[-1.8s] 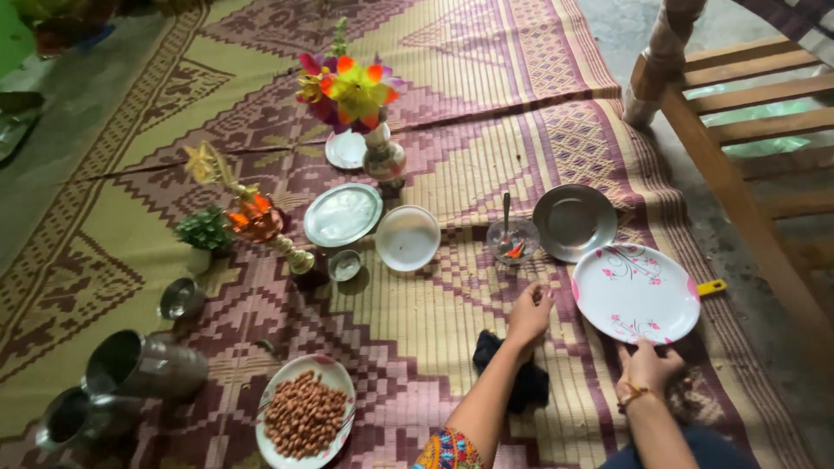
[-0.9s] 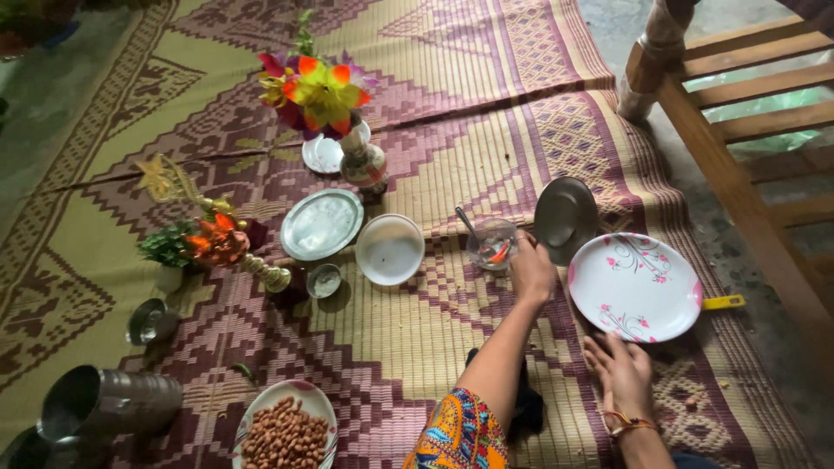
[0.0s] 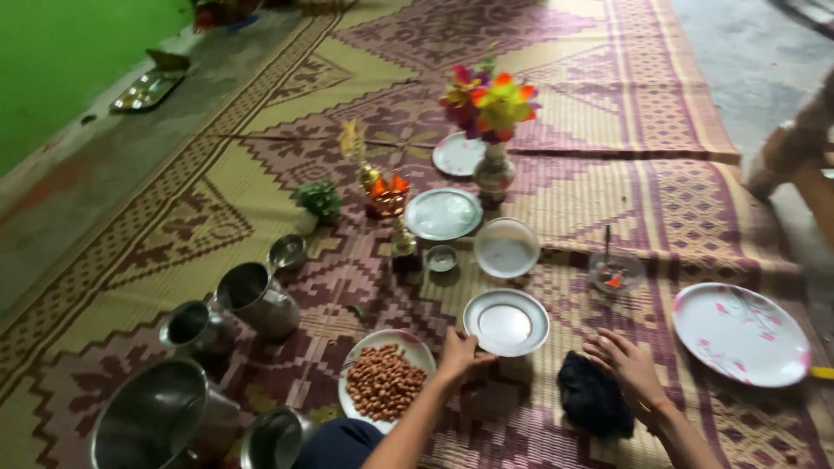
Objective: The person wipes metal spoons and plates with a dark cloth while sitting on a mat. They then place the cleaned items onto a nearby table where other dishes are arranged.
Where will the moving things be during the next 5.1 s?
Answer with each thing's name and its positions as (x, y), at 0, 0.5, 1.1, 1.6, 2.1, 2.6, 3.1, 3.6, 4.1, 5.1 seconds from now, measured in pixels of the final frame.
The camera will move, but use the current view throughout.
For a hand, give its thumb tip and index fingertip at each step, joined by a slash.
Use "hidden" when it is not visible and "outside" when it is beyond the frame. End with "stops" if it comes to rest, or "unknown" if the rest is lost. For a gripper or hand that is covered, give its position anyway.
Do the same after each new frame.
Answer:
small deep steel plate: (506, 322) (507, 308) (513, 303) (502, 318) (501, 316) (512, 297) (512, 297) (515, 294) (488, 301) (506, 299)
shallow white bowl: (507, 248) (507, 248) (549, 233) (519, 300) (510, 311) (517, 292) (517, 292) (517, 287) (485, 296) (499, 296)
wide flat steel plate: (443, 214) (443, 214) (443, 214) (443, 214) (443, 214) (443, 214) (463, 206) (492, 212) (540, 268) (515, 297)
left hand: (476, 334)/(469, 331) (483, 316)/(476, 322) (490, 312)/(478, 313) (491, 330)/(483, 330) (477, 315)/(458, 298) (456, 248)/(438, 247) (466, 251)/(461, 253) (491, 298)/(478, 288) (452, 304)/(445, 298) (482, 304)/(466, 300)
right hand: (606, 338)/(597, 331) (540, 278)/(537, 264) (556, 252)/(561, 244) (537, 326)/(537, 320) (521, 323)/(515, 317) (494, 240)/(490, 235) (485, 226)/(486, 232) (526, 224)/(524, 226) (577, 291)/(578, 291) (561, 326)/(558, 325)

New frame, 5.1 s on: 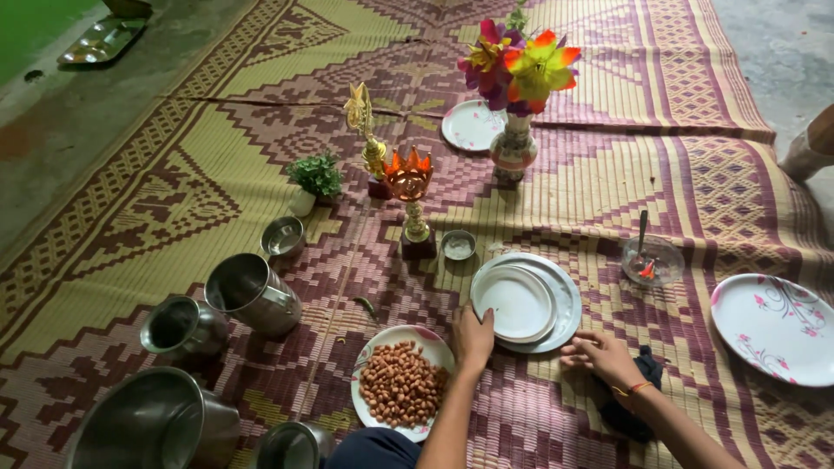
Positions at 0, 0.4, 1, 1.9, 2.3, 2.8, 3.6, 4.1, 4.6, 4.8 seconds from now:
shallow white bowl: (512, 302) (514, 299) (516, 301) (450, 277) (439, 274) (419, 280) (419, 280) (419, 280) (419, 280) hidden
dark cloth: (633, 396) (615, 378) (622, 365) (611, 360) (609, 355) (611, 386) (611, 386) (611, 386) hidden hidden
floral plate of peanuts: (404, 383) (404, 383) (404, 383) (404, 383) (404, 383) (406, 377) (443, 347) (617, 226) outside outside
left hand: (491, 309)/(472, 301) (494, 317)/(471, 303) (495, 320)/(471, 300) (446, 299)/(432, 290) (441, 299)/(412, 300) (383, 320)/(370, 315) (396, 306)/(404, 308) (536, 181)/(558, 169) outside outside
right hand: (578, 339)/(572, 335) (609, 393)/(625, 364) (631, 377)/(638, 347) (609, 373)/(608, 340) (610, 371)/(606, 339) (538, 366)/(538, 343) (495, 337)/(496, 327) (698, 224)/(683, 219) outside outside

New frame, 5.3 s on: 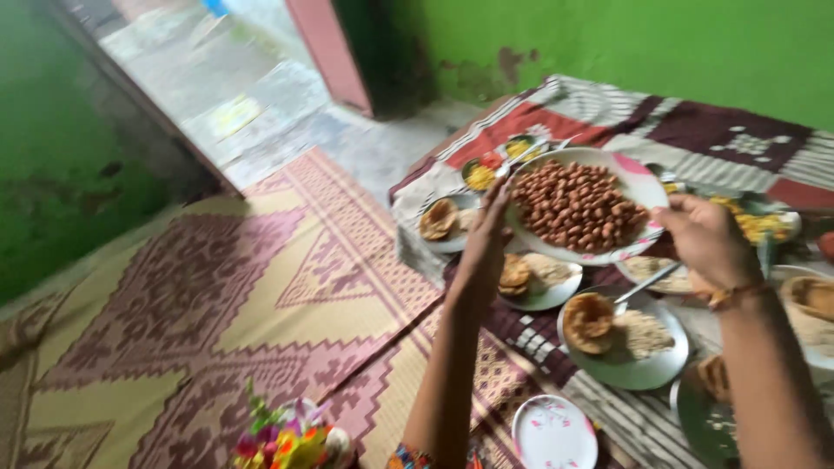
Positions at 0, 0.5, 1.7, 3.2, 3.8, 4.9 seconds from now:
floral plate of peanuts: (585, 206) (744, 127) (755, 127) stops
left hand: (499, 197)/(504, 179) (671, 125)/(665, 114) (683, 103)/(691, 119) (696, 103)/(686, 110) (700, 113)/(678, 112) (633, 179)/(602, 145)
right hand: (657, 210)/(648, 208) (809, 149)/(804, 153) (794, 154)/(795, 152) (761, 150)/(732, 137) (747, 150)/(729, 140) (649, 154)/(648, 137)

